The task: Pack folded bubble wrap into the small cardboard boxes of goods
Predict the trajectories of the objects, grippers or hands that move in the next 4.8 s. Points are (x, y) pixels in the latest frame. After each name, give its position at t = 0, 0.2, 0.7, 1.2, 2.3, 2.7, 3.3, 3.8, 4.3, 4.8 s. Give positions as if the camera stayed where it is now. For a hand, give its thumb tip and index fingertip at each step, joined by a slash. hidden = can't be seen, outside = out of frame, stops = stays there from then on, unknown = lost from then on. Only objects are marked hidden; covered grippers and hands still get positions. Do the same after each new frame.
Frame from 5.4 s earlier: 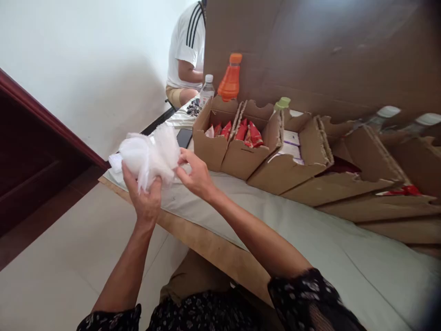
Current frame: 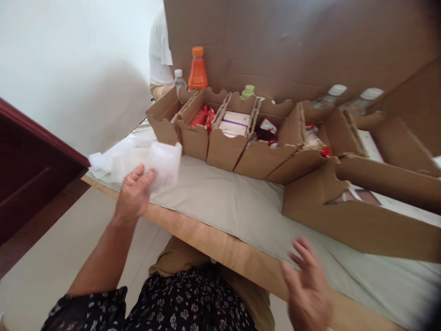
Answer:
bubble wrap strip: (160, 165) (222, 211) (261, 220) (308, 213) (242, 228) (249, 225) (250, 222) (248, 223) (250, 225) (258, 236)
left hand: (155, 169)/(158, 167) (207, 209)/(213, 208) (228, 229)/(220, 187) (229, 245)/(228, 246) (227, 266)/(227, 253) (217, 275)/(228, 249) (229, 240)/(232, 227) (233, 256)/(237, 236) (228, 242)/(234, 237) (230, 250)/(239, 250)
right hand: (285, 263)/(292, 243) (260, 251)/(253, 210) (273, 238)/(270, 226) (345, 202)/(345, 183) (265, 230)/(251, 216) (249, 267)/(242, 256) (272, 263)/(280, 247) (251, 264)/(241, 254) (259, 272)/(252, 259) (256, 263)/(249, 256)

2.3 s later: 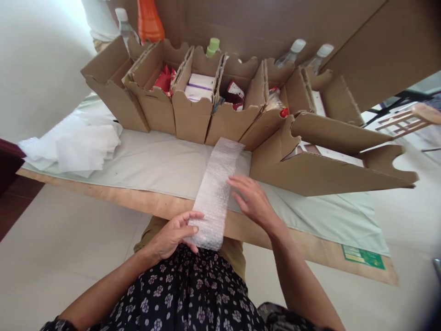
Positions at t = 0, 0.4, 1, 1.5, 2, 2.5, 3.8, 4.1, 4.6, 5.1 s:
bubble wrap strip: (216, 193) (221, 188) (222, 186) (220, 186) (221, 189) (228, 197) (231, 189) (232, 190) (235, 189) (231, 189)
left hand: (202, 227)/(204, 217) (194, 236)/(204, 213) (205, 206)/(208, 194) (208, 218)/(212, 201) (204, 208)/(209, 202) (206, 214)/(214, 212) (220, 188)/(225, 185) (227, 202)/(230, 182) (228, 192)/(233, 187) (214, 201)/(220, 188)
right hand: (236, 192)/(225, 181) (222, 223)/(216, 216) (241, 216)/(248, 202) (224, 221)/(217, 215) (231, 226)/(225, 217) (229, 219)/(222, 215) (238, 210)/(239, 194) (240, 209)/(244, 193) (236, 210)/(234, 196) (237, 200)/(234, 193)

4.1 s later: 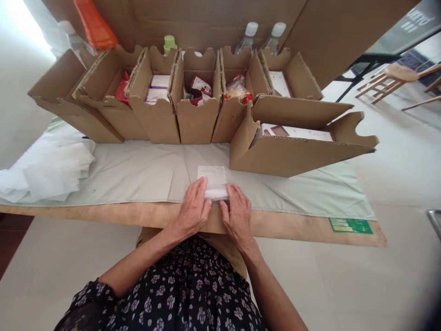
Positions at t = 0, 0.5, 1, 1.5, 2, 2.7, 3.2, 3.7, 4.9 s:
bubble wrap strip: (214, 184) (217, 183) (212, 184) (215, 186) (212, 213) (223, 218) (335, 112) (267, 125) (252, 140)
left hand: (207, 197)/(207, 177) (208, 187)/(214, 182) (194, 199)/(198, 185) (204, 206)/(202, 190) (215, 223)/(216, 214) (217, 231)/(226, 204) (223, 179)/(224, 169) (218, 179)/(223, 175) unknown
right hand: (223, 201)/(224, 185) (219, 203)/(214, 190) (217, 194)/(215, 187) (220, 193)/(215, 190) (233, 206)/(234, 174) (233, 217)/(231, 197) (362, 100)/(353, 98) (266, 118)/(263, 116) (320, 163)/(327, 153)

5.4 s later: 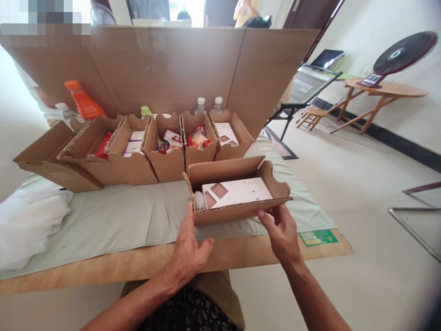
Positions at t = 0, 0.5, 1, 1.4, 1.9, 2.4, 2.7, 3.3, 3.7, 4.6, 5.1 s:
cardboard box holding a white carton: (238, 193) (275, 170) (274, 164) (265, 142) (245, 137) stops
cardboard box holding a white carton: (229, 134) (229, 134) (229, 134) (229, 134) (229, 134) (231, 173) (213, 200) (209, 194) (206, 173) stops
bubble wrap strip: hidden hidden hidden hidden hidden hidden hidden hidden hidden (31, 220) (54, 246)
left hand: (210, 234)/(198, 201) (265, 244)/(269, 207) (210, 217)/(216, 207) (210, 220)/(217, 211) (210, 219)/(217, 210) (202, 226)/(199, 203) (172, 228)/(175, 216) (187, 252)/(174, 223) (173, 202)/(172, 185) (11, 242)/(12, 236) (24, 259)/(42, 249)
right hand: (261, 204)/(262, 196) (312, 157)/(281, 153) (268, 189)/(271, 180) (261, 163)/(263, 157) (243, 151)/(242, 138) (246, 201)/(244, 204) outside/(169, 270) (229, 200)/(231, 185) (219, 200)/(223, 189) (220, 204)/(226, 194) (211, 224)/(212, 215)

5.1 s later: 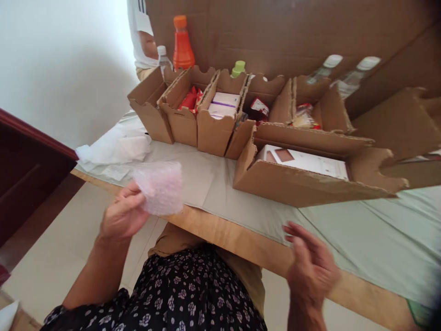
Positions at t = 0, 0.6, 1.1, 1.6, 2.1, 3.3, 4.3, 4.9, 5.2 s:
bubble wrap strip: (160, 188) (192, 206) (206, 201) (210, 204) (208, 198) (208, 197) (204, 204) (204, 213) (212, 223)
left hand: (146, 189)/(151, 185) (174, 226)/(174, 216) (201, 237)/(198, 235) (207, 250)/(213, 258) (196, 222)/(196, 204) (198, 221)/(200, 210) (194, 203)/(194, 198) (202, 219)/(205, 211) (212, 230)/(212, 217)
right hand: (291, 233)/(291, 224) (222, 191)/(224, 176) (211, 198)/(208, 189) (225, 247)/(213, 229) (218, 222)/(217, 208) (216, 229)/(209, 222) (211, 223)/(206, 211) (211, 227)/(214, 213) (223, 232)/(221, 225)

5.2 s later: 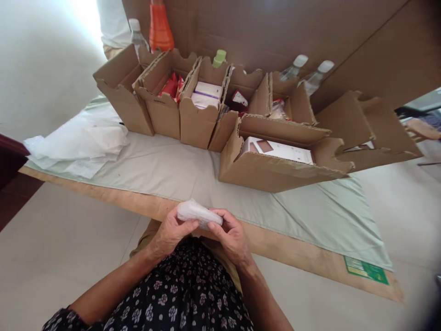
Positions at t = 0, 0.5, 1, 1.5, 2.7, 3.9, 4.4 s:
cardboard box holding a white carton: (279, 156) (279, 156) (279, 156) (279, 156) (374, 139) (328, 161) (329, 129)
bubble wrap strip: (199, 214) (276, 135) (248, 135) (248, 147) (263, 145) hidden hidden
left hand: (199, 221)/(198, 209) (194, 211)/(199, 205) (193, 211)/(199, 207) (194, 210)/(200, 207) (263, 199)/(257, 156) (309, 243)/(321, 206) (308, 197)/(315, 170)
right hand: (210, 222)/(207, 216) (291, 133)/(289, 129) (249, 130)/(250, 137) (249, 142)/(249, 145) (354, 199)/(383, 184) (349, 176)/(318, 169) (339, 174)/(311, 175)

